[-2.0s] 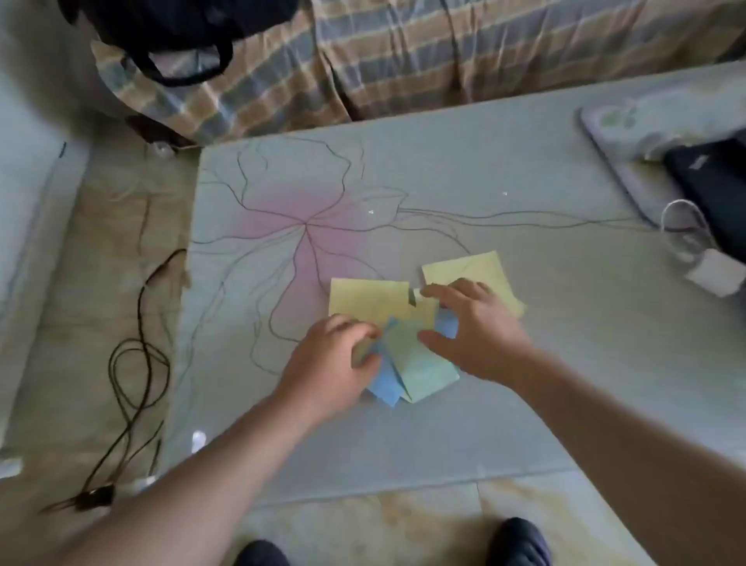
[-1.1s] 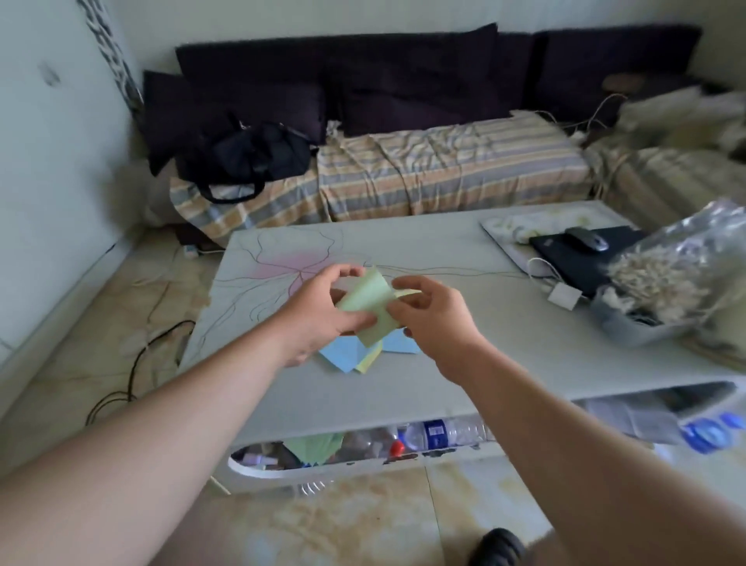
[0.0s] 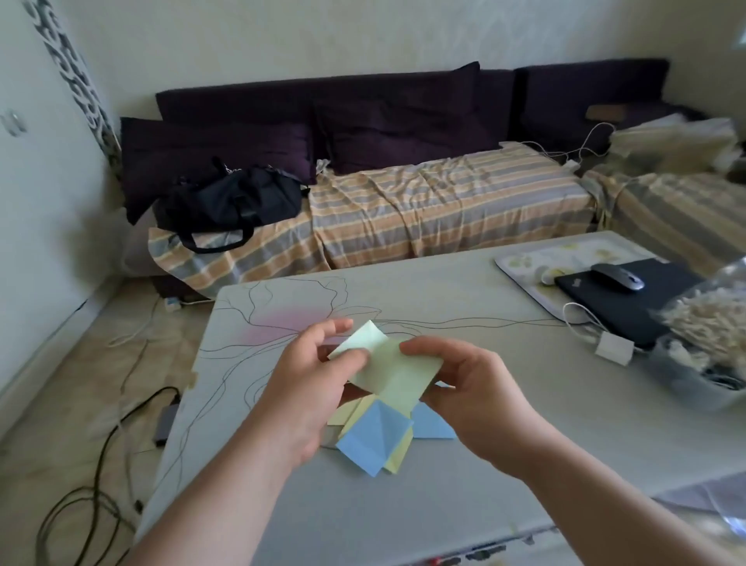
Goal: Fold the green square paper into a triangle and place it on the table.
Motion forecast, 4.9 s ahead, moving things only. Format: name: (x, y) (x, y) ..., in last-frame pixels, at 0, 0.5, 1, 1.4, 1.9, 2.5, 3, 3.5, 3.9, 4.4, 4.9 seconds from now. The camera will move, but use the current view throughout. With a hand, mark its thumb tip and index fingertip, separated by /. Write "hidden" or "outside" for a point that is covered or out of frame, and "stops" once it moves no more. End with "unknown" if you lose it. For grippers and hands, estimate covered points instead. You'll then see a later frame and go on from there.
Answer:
light green paper sheet: (389, 366) (355, 373) (375, 392) (385, 393) (390, 402) (393, 413) (382, 411) (385, 415) (383, 404) (376, 391) (377, 390)
left hand: (363, 353)/(357, 323) (327, 368)/(339, 357) (385, 416)/(364, 342) (391, 405)/(387, 359) (388, 384)/(386, 372) (385, 387)/(379, 384) (373, 384)/(378, 371) (383, 391)/(382, 379) (372, 377)/(377, 368) (361, 366)/(367, 360) (359, 362)/(366, 356)
right hand: (417, 388)/(400, 353) (366, 398)/(363, 378) (381, 404)/(394, 407) (387, 398)/(403, 381) (396, 392)/(407, 360) (408, 370)/(411, 353) (417, 377)/(420, 372) (417, 383)/(424, 372) (393, 393)/(381, 394) (386, 382)/(388, 399) (384, 381)/(403, 405)

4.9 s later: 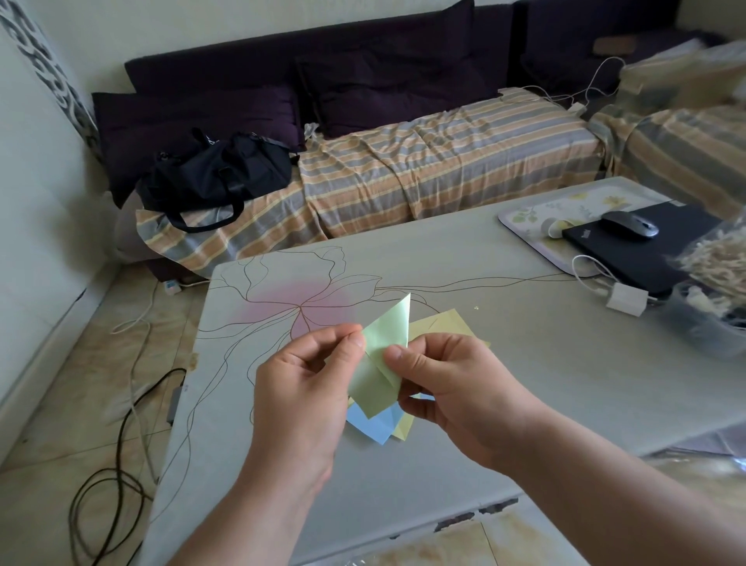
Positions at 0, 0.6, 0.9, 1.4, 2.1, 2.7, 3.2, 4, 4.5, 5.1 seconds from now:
light green paper sheet: (375, 361) (367, 355) (372, 359) (373, 347) (380, 352) (388, 357) (391, 362) (392, 361) (396, 374) (396, 376)
left hand: (355, 332)/(361, 326) (343, 331)/(347, 327) (348, 332)/(352, 324) (401, 357)/(355, 310) (406, 373)/(362, 313) (403, 376)/(396, 339) (407, 377)/(414, 354) (406, 377)/(415, 357) (397, 367)/(399, 350) (386, 354)/(391, 362)
right hand: (382, 351)/(404, 374) (377, 361)/(386, 400) (389, 350)/(382, 362) (395, 347)/(410, 365) (418, 322)/(419, 330) (421, 321)/(434, 335) (423, 319)/(449, 334) (428, 315)/(458, 329) (425, 318)/(445, 333) (406, 336)/(412, 349)

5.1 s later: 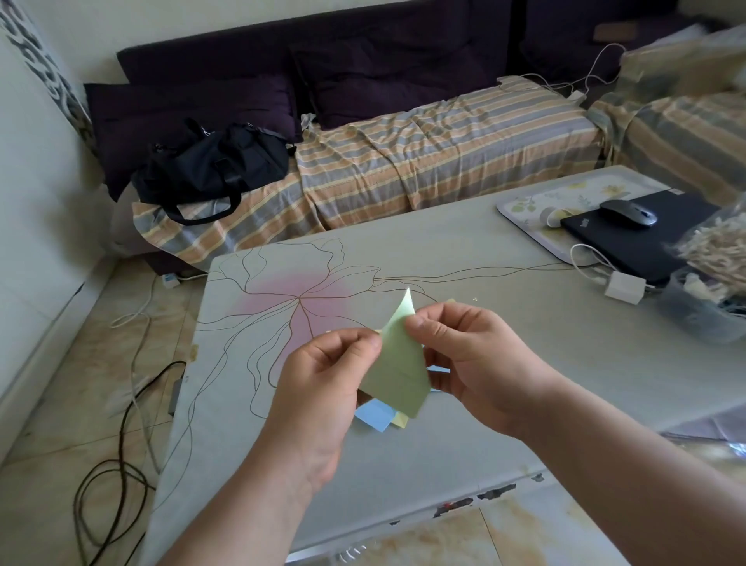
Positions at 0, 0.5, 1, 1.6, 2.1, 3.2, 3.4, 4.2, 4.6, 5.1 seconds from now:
light green paper sheet: (395, 363) (404, 372) (403, 369) (385, 354) (387, 359) (403, 361) (404, 364) (378, 349) (375, 351) (383, 324)
left hand: (385, 342)/(390, 350) (384, 327)/(386, 330) (394, 321)/(389, 341) (360, 313)/(361, 334) (365, 319)/(369, 338) (348, 307)/(382, 319) (390, 323)/(395, 339) (353, 313)/(357, 331) (356, 314)/(366, 327) (381, 340)/(389, 316)
right hand: (405, 323)/(411, 337) (390, 340)/(400, 352) (396, 335)/(406, 347) (408, 331)/(412, 347) (407, 324)/(399, 335) (399, 333)/(409, 343) (398, 334)/(405, 344) (414, 328)/(404, 328) (401, 364)/(380, 332) (405, 328)/(409, 328)

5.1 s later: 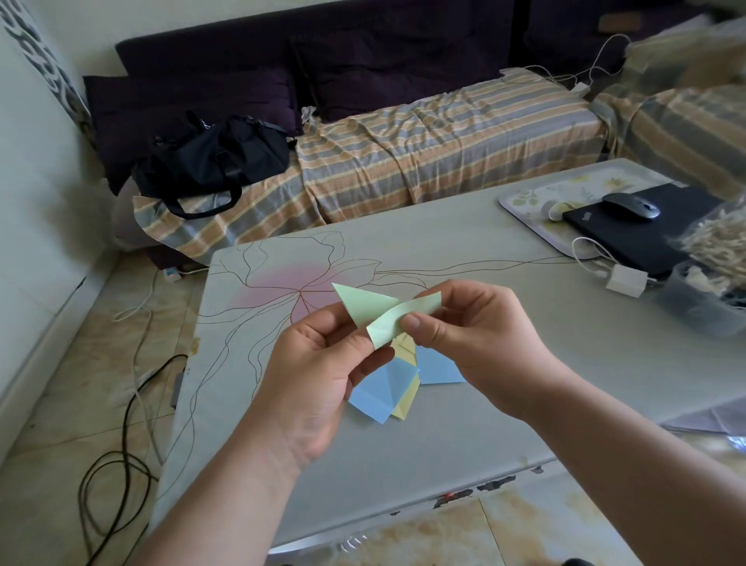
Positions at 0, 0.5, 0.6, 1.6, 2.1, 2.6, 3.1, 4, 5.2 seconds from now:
light green paper sheet: (384, 315) (394, 313) (390, 311) (394, 311) (393, 313) (388, 308) (390, 324) (394, 322) (399, 299)
left hand: (381, 331)/(389, 308) (373, 312)/(392, 313) (399, 332)/(395, 313) (395, 343)/(393, 311) (387, 338)/(390, 321) (381, 333)/(378, 315) (365, 327)/(361, 283) (376, 331)/(381, 329) (389, 331)/(388, 312)
right hand: (405, 319)/(409, 319) (404, 323)/(427, 309) (401, 323)/(427, 309) (398, 330)/(413, 303) (400, 327)/(412, 293) (409, 320)/(421, 299) (433, 330)/(407, 340) (419, 304)/(422, 286) (393, 323)/(427, 299)

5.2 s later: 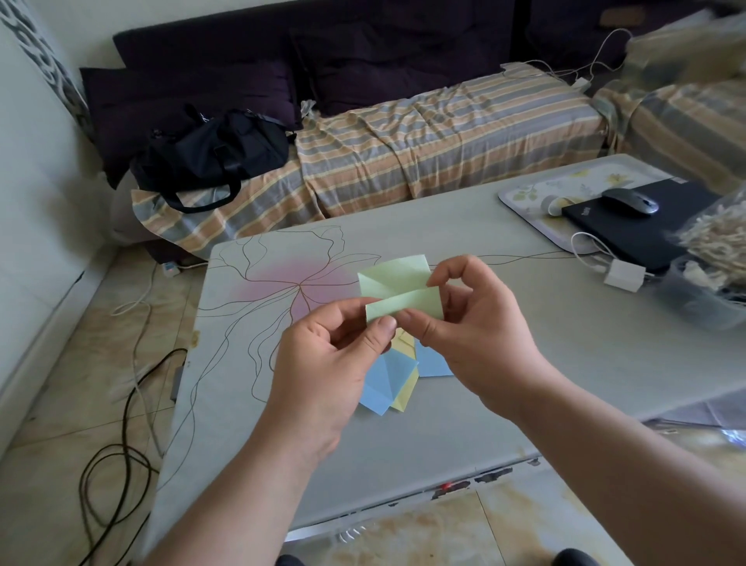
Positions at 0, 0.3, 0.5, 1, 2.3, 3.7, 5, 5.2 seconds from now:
light green paper sheet: (399, 291) (389, 285) (389, 296) (388, 294) (377, 288) (379, 275) (410, 354) (411, 354)
left hand: (389, 323)/(387, 303) (382, 321)/(350, 285) (381, 330)/(365, 290) (390, 334)/(395, 321) (383, 319)/(383, 334) (372, 303)/(377, 315) (386, 332)/(385, 301) (381, 343)/(391, 301)
right hand: (393, 313)/(427, 290) (406, 306)/(405, 298) (403, 316)/(412, 332) (399, 317)/(411, 315) (404, 320)/(412, 333) (396, 316)/(410, 332) (403, 316)/(405, 312) (407, 313)/(405, 320)

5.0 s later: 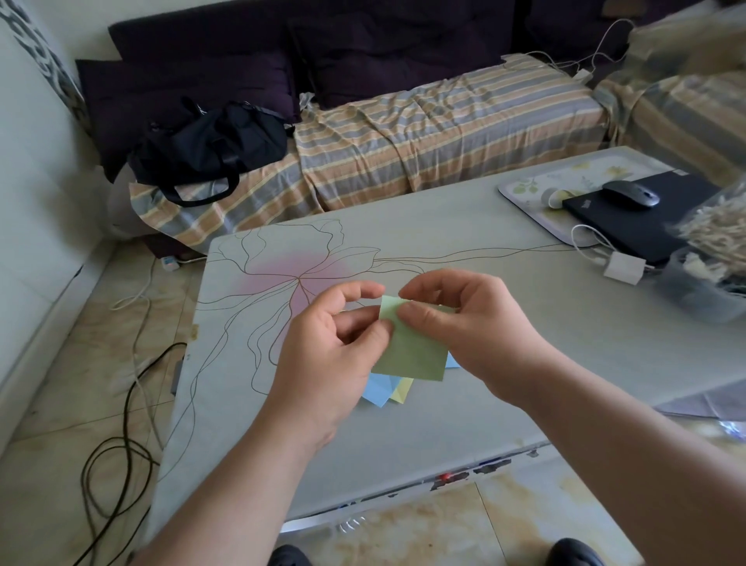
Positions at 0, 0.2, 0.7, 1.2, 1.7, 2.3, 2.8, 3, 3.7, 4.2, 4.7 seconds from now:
left hand: (385, 323)/(385, 292) (380, 334)/(390, 292) (390, 307)/(395, 279) (394, 320)/(397, 298) (378, 314)/(377, 299) (383, 307)/(383, 293) (372, 311)/(378, 303) (376, 308)/(378, 297) (370, 310)/(374, 298) (376, 310)/(383, 303) (381, 314)/(388, 315)
right hand: (403, 307)/(404, 303) (406, 304)/(405, 310) (402, 303)/(403, 308) (399, 310)/(412, 274) (391, 314)/(400, 307) (398, 304)/(403, 314) (394, 306)/(411, 317) (394, 308)/(413, 318) (396, 304)/(408, 274) (394, 310)/(403, 280) (389, 319)/(402, 279)

